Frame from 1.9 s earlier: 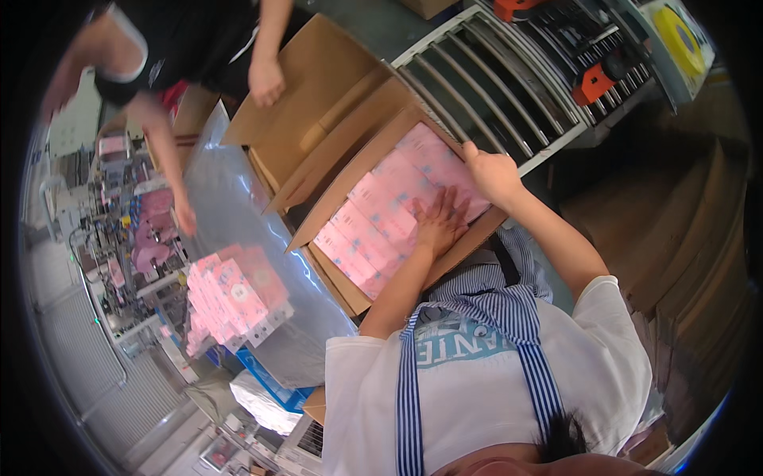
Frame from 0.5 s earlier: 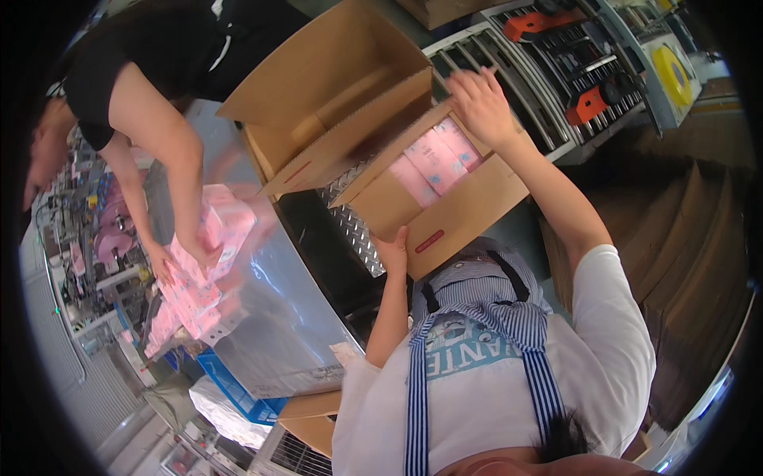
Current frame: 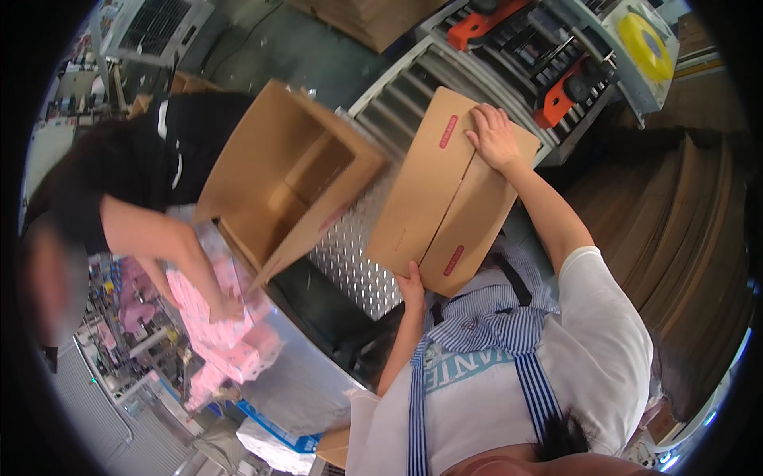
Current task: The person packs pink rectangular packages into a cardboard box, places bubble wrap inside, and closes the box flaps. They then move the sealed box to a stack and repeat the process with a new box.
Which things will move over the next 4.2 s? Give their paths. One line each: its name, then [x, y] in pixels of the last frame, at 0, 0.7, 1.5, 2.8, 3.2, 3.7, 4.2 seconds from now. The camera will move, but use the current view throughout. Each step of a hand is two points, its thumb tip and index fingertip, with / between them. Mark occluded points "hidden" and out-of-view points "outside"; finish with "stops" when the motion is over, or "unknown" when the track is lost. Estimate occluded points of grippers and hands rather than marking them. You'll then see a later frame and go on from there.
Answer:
brown cardboard box: [451, 193] [499, 79] [527, 41] hidden hidden hidden hidden
brown cardboard box: hidden hidden hidden [690, 402] [517, 307] [385, 294] [375, 299]
left hand: [411, 261]/[396, 256] [449, 121]/[411, 120] [447, 238]/[440, 235] [540, 253]/[523, 224] [373, 349]/[360, 358] [331, 317]/[311, 306] [283, 325]/[280, 322]
right hand: [470, 133]/[476, 112] [511, 70]/[519, 48] [533, 77]/[533, 58] outside [666, 286]/[674, 277] [418, 301]/[403, 300] [511, 300]/[514, 295]

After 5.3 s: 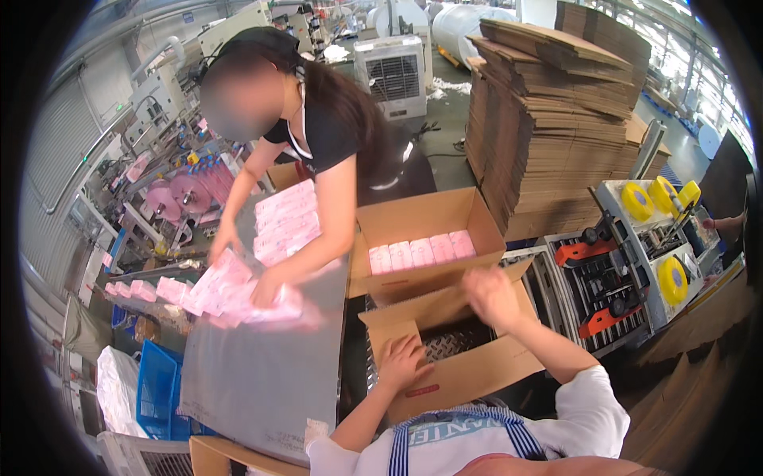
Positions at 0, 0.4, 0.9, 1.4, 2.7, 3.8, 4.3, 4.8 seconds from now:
brown cardboard box: [451, 345] [444, 353] [478, 342] [447, 347] [409, 346] stops
two pink packages: hidden hidden hidden hidden [224, 296] [306, 364] [390, 362] [393, 369]
left hand: [429, 363]/[425, 347] [399, 362]/[383, 342] [394, 349]/[392, 346] [334, 336]/[343, 339] [228, 284]/[219, 281] [283, 385]/[282, 374] [373, 389]/[373, 367] [274, 304]/[264, 282]
right hand: [468, 319]/[469, 305] [520, 310]/[519, 313] [565, 325]/[570, 332] [413, 399]/[406, 390] [504, 329]/[510, 305] [333, 359]/[336, 353] [409, 370]/[408, 352] [415, 365]/[414, 348]

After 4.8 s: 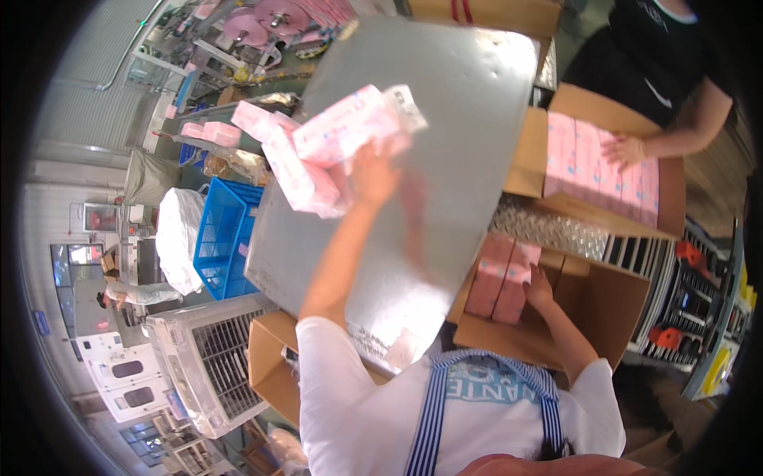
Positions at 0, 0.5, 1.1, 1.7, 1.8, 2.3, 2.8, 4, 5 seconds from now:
three pink packages: hidden [355, 174] [391, 212] [374, 200] [399, 202] [393, 244] [579, 291] [561, 291] [561, 291]
small piece of clear bubble wrap: hidden hidden hidden hidden hidden hidden hidden [333, 392] [357, 369]
left hand: [397, 171]/[388, 141] [381, 175]/[373, 130] [320, 134]/[307, 125] [329, 185]/[309, 175] [353, 204]/[345, 188] [362, 302]/[358, 272] [513, 336]/[523, 303] [344, 388]/[332, 385] [367, 365]/[353, 360]
right hand: [525, 284]/[531, 264] [436, 203]/[422, 163] [430, 220]/[440, 176] [416, 177]/[433, 153] [453, 146]/[444, 152] [479, 215]/[465, 205] [633, 318]/[631, 298] [570, 260]/[571, 245] [543, 294]/[540, 285]

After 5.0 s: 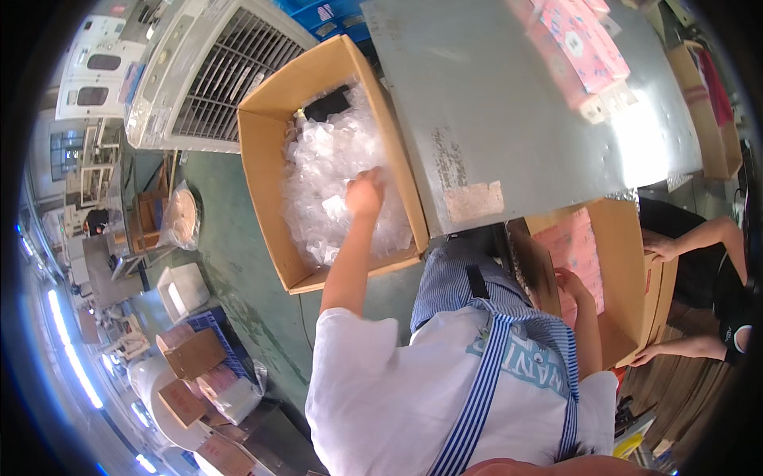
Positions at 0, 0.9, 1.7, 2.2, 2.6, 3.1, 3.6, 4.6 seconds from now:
five pink packages: hidden [662, 135] [662, 135] [662, 135] [662, 135] [648, 89] [578, 84] [556, 73]
small piece of clear bubble wrap: [370, 178] [582, 260] hidden hidden hidden hidden hidden hidden
left hand: [384, 185]/[375, 166] [576, 263]/[578, 248] [353, 186]/[342, 175] [451, 60]/[456, 46] [536, 12]/outside [498, 91]/[481, 43] [499, 141]/[457, 106] [460, 120]/[437, 114]
right hand: [553, 281]/[553, 273] [579, 278]/[593, 268] [551, 286]/[551, 284] [522, 310]/[519, 303] [523, 330]/[521, 326] [638, 202]/[658, 180] [599, 92]/[610, 87] [572, 40]/[592, 23]

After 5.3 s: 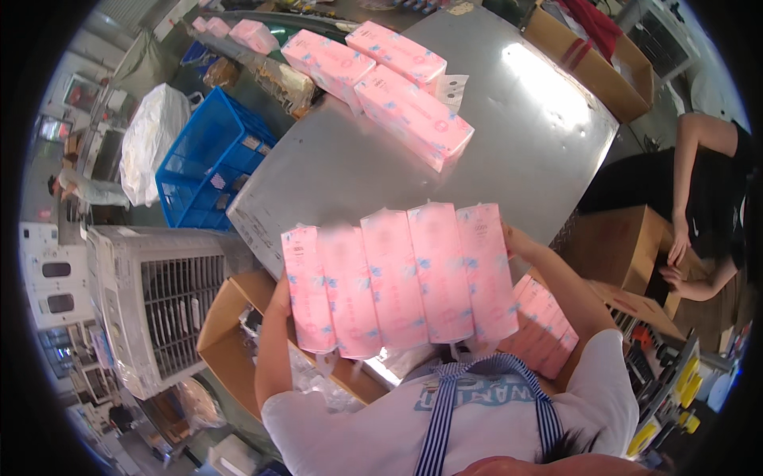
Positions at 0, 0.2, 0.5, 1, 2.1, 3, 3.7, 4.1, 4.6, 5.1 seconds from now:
brown cardboard box: [548, 333] [548, 333] [548, 333] [548, 333] [548, 333] [585, 365] [577, 360] [600, 361] [625, 364] [639, 373]
five pink packages: [399, 280] [412, 281] [438, 308] [561, 366] [569, 353] [606, 378] hidden hidden hidden hidden
left hand: [295, 256]/[318, 259] [301, 257]/[320, 255] [294, 299]/[306, 283] [440, 286]/[445, 276] [489, 328]/[501, 305] [553, 354]/[562, 338] [534, 341]/[528, 317] [560, 354]/[551, 338] [614, 341]/[614, 319] [617, 365]/[627, 350]
right hand: [489, 221]/[477, 238] [514, 213]/[498, 216] [565, 271]/[545, 261] [624, 378]/[619, 360] [547, 388]/[548, 382] [558, 413]/[571, 392] [583, 372]/[594, 368] [629, 352]/[631, 354] [631, 368]/[642, 366] [613, 378]/[627, 371]

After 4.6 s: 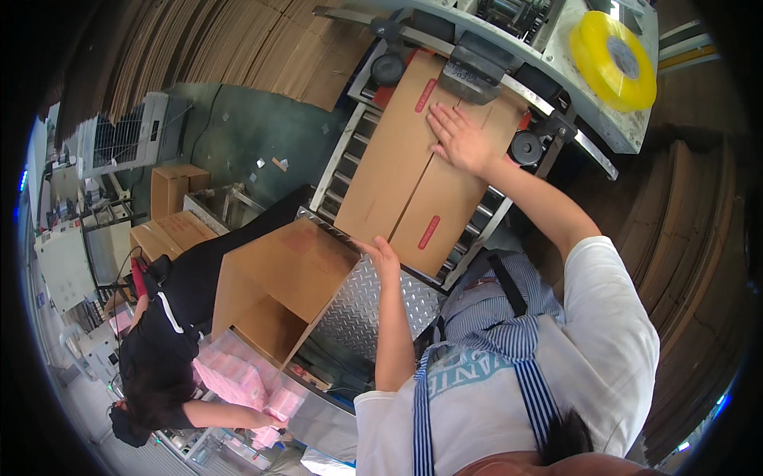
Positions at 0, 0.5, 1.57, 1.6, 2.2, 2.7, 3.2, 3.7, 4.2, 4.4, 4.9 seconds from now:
brown cardboard box: [429, 164] [447, 120] [548, 374] [548, 374] hidden hidden hidden hidden hidden hidden hidden
brown cardboard box: hidden hidden hidden hidden outside [423, 409] [393, 395] [374, 410] [375, 372] [371, 375] [373, 379]
left hand: [378, 235]/[352, 237] [430, 189]/[403, 172] [403, 308]/[404, 303] [403, 302]/[404, 298] [492, 360]/[465, 353] [369, 418]/[360, 421] [336, 404]/[328, 393] [303, 407]/[300, 411] [363, 372]/[359, 360] [354, 393]/[348, 379] [357, 388]/[332, 386]
right hand: [436, 148]/[431, 116] [453, 197]/[437, 172] [657, 463]/[661, 467] unknown

